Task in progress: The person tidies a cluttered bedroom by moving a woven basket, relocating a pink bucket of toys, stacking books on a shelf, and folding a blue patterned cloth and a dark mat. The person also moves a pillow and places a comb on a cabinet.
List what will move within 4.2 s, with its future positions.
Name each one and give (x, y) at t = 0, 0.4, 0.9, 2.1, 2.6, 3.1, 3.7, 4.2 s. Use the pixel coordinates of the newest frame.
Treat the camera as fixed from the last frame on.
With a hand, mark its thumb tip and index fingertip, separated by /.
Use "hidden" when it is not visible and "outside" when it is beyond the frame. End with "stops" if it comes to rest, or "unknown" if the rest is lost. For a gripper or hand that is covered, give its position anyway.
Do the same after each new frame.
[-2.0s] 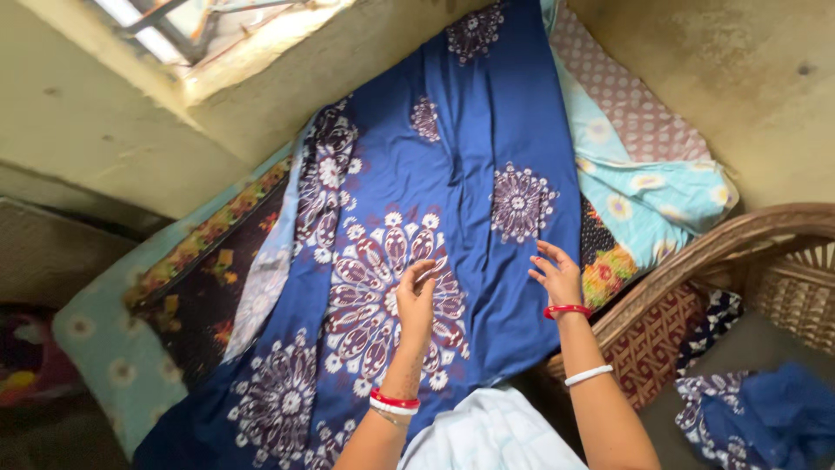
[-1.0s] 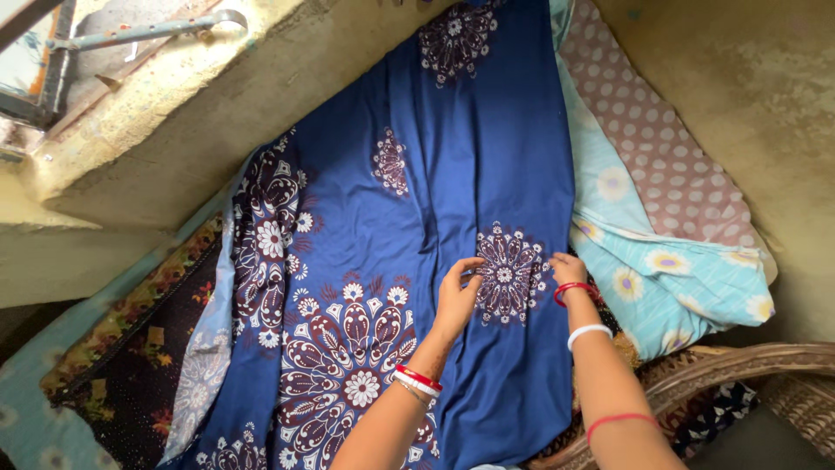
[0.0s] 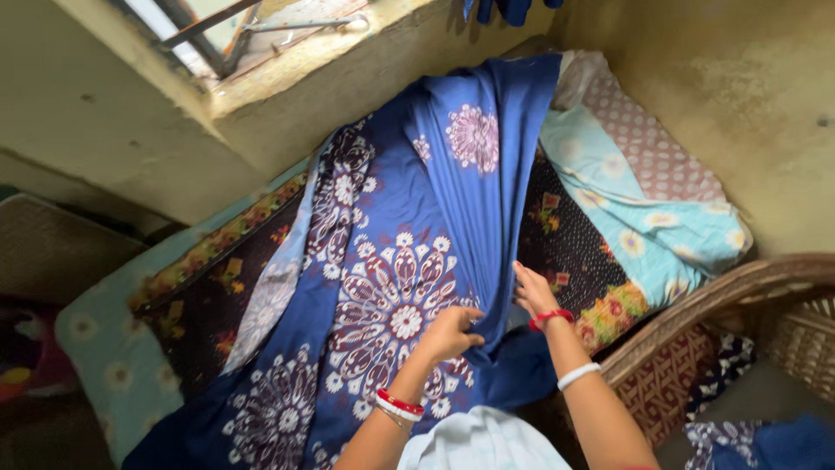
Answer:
blue patterned bedsheet: (391, 287) (362, 329) (344, 371) outside outside outside outside outside
left hand: (482, 342)/(480, 316) (430, 446)/(434, 431) outside/(406, 461) outside outside outside outside outside
right hand: (515, 270)/(508, 273) (440, 377)/(442, 354) outside outside outside outside outside outside

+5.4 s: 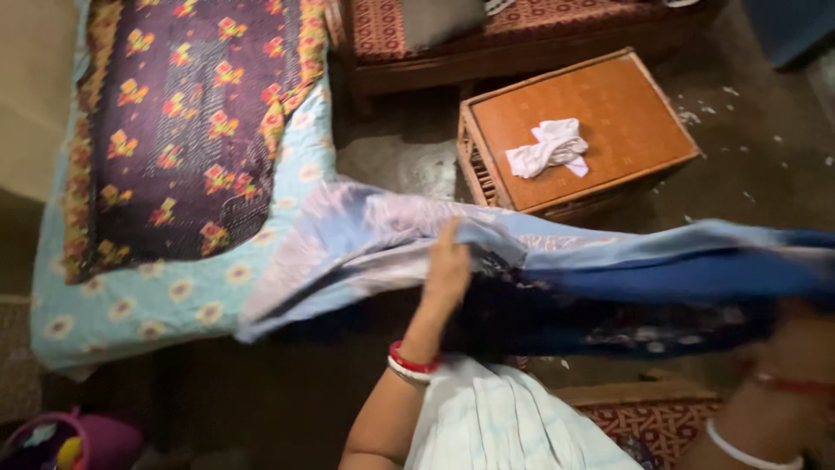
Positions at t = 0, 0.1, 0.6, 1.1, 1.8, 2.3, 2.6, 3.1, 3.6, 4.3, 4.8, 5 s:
blue patterned bedsheet: (522, 268) (520, 272) (765, 270) outside outside (811, 167) (612, 175) (490, 238) (487, 206) (474, 98) (459, 31) (456, 5)
left hand: (462, 241)/(458, 214) (539, 255)/(549, 220) (745, 302)/(780, 207) (779, 84)/(825, 42) outside (633, 250)/(640, 207) (534, 227)/(530, 218) (520, 232)/(502, 236) (491, 266)/(438, 214) (407, 126)/(397, 106) (425, 9)/outside outside
right hand: (680, 256)/(690, 225) (698, 255)/(711, 223) outside outside outside outside (681, 111)/(708, 83) (508, 258)/(519, 240) (511, 190)/(505, 190) (526, 47)/(523, 49) outside outside

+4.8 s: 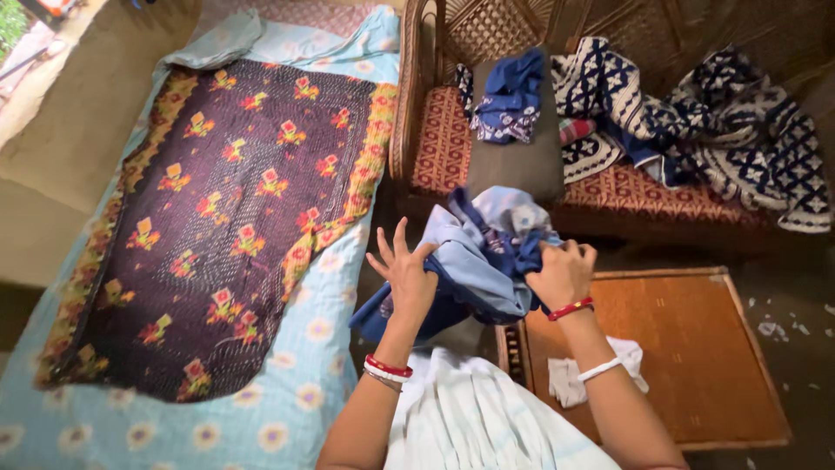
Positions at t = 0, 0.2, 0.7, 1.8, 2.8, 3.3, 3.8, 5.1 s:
blue patterned bedsheet: (476, 258) (484, 224) (489, 120) (478, 102) stops
dark comb: (541, 440) (541, 440) (541, 440) (541, 440) (541, 440) (541, 440) (541, 440) (625, 437)
left hand: (423, 274)/(438, 250) (434, 221)/(448, 198) (443, 86)/(458, 65) (460, 150)/(456, 125) (509, 401)/(519, 373) (545, 447)/(556, 430) (607, 454)/(604, 448) (597, 460)/(605, 446)
right hand: (531, 267)/(538, 253) (524, 220)/(530, 205) (519, 91)/(528, 74) (516, 150)/(526, 127) outside outside (642, 468)/(643, 463) (613, 464)/(621, 455)

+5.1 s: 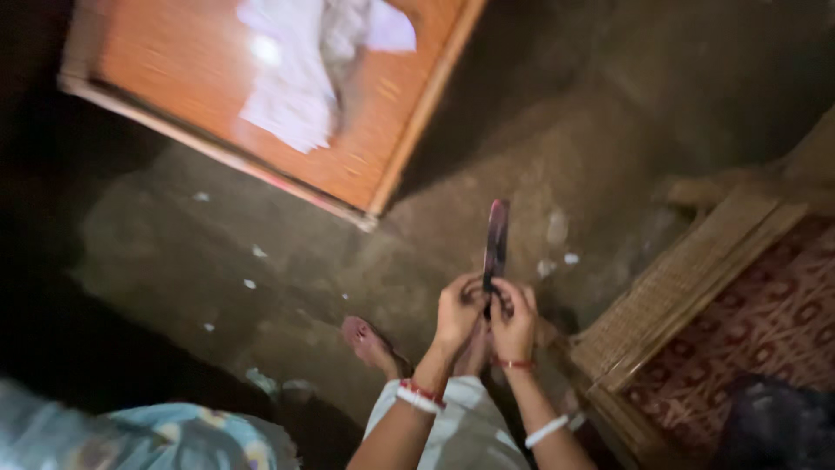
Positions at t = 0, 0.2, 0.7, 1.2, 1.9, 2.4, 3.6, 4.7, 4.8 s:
dark comb: (494, 251) (480, 302) outside outside outside outside hidden hidden hidden
left hand: (484, 297)/(484, 275) (476, 339)/(471, 309) outside outside outside outside outside outside outside
right hand: (494, 297)/(496, 281) (492, 346)/(498, 330) outside/(356, 428) outside outside outside outside outside outside

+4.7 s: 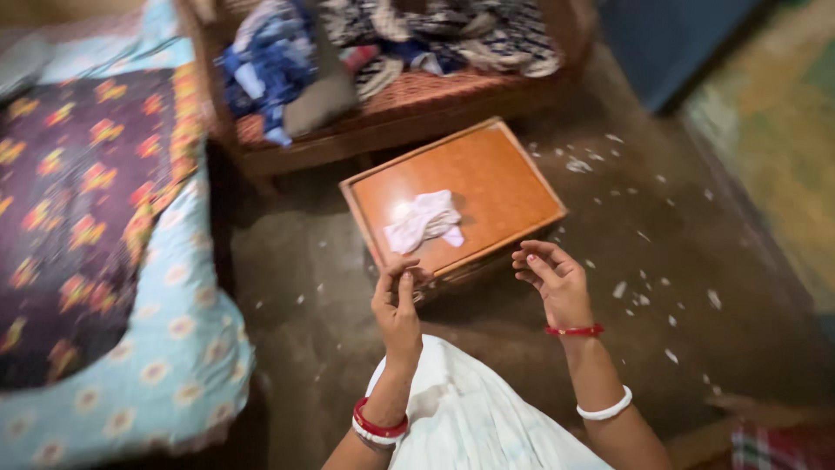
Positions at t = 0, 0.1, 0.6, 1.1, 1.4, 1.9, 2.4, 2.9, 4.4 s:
long wicker sofa: (385, 72) (385, 72) (385, 72) (385, 72) (385, 72) (385, 72) (385, 72) (385, 72) outside
left hand: (406, 273)/(414, 261) (438, 252)/(447, 242) (521, 159)/(530, 155) (587, 89)/(594, 87) (619, 58)/(625, 55) outside outside outside (549, 28)/(539, 29)
right hand: (532, 256)/(525, 246) (559, 254)/(553, 243) (653, 188)/(649, 180) (695, 113)/(689, 106) (723, 73)/(716, 67) outside outside outside (548, 15)/(536, 20)

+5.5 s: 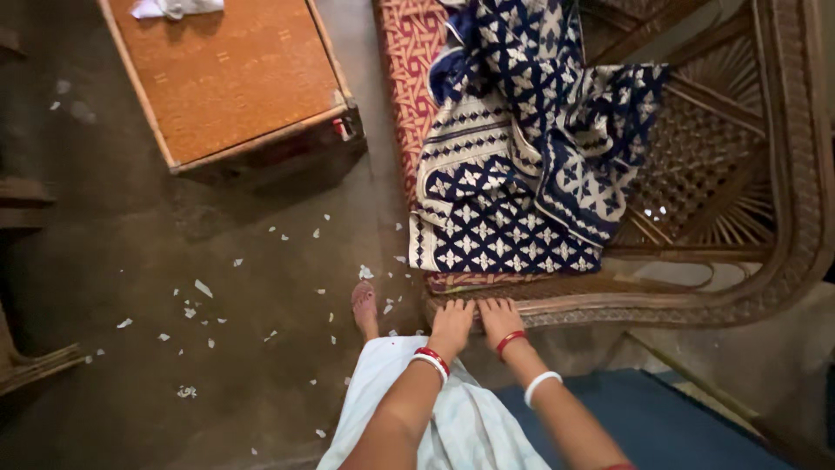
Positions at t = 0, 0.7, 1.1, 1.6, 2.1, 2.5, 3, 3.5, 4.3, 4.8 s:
long wicker sofa: (587, 131) outside stops
left hand: (463, 325)/(471, 300) (219, 388)/(201, 363) outside outside outside outside unknown
right hand: (489, 331)/(480, 300) (373, 293)/(360, 273) outside outside outside outside outside outside outside outside

